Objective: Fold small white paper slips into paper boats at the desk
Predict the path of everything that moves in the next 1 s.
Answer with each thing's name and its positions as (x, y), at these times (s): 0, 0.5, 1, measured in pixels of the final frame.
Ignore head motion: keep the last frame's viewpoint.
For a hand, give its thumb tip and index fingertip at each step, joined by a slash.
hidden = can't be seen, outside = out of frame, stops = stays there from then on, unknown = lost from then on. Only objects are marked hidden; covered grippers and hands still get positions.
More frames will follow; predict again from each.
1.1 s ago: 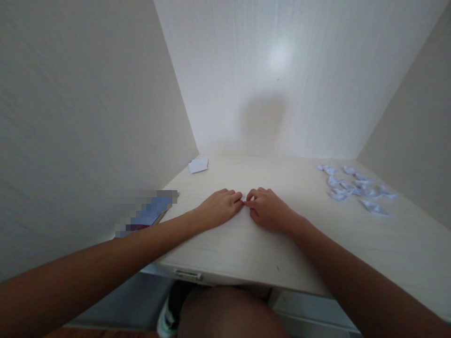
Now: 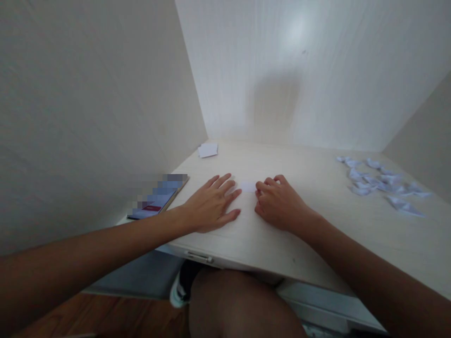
right hand: (257, 202)/(260, 204) (250, 205)/(247, 195) (255, 211)/(251, 193)

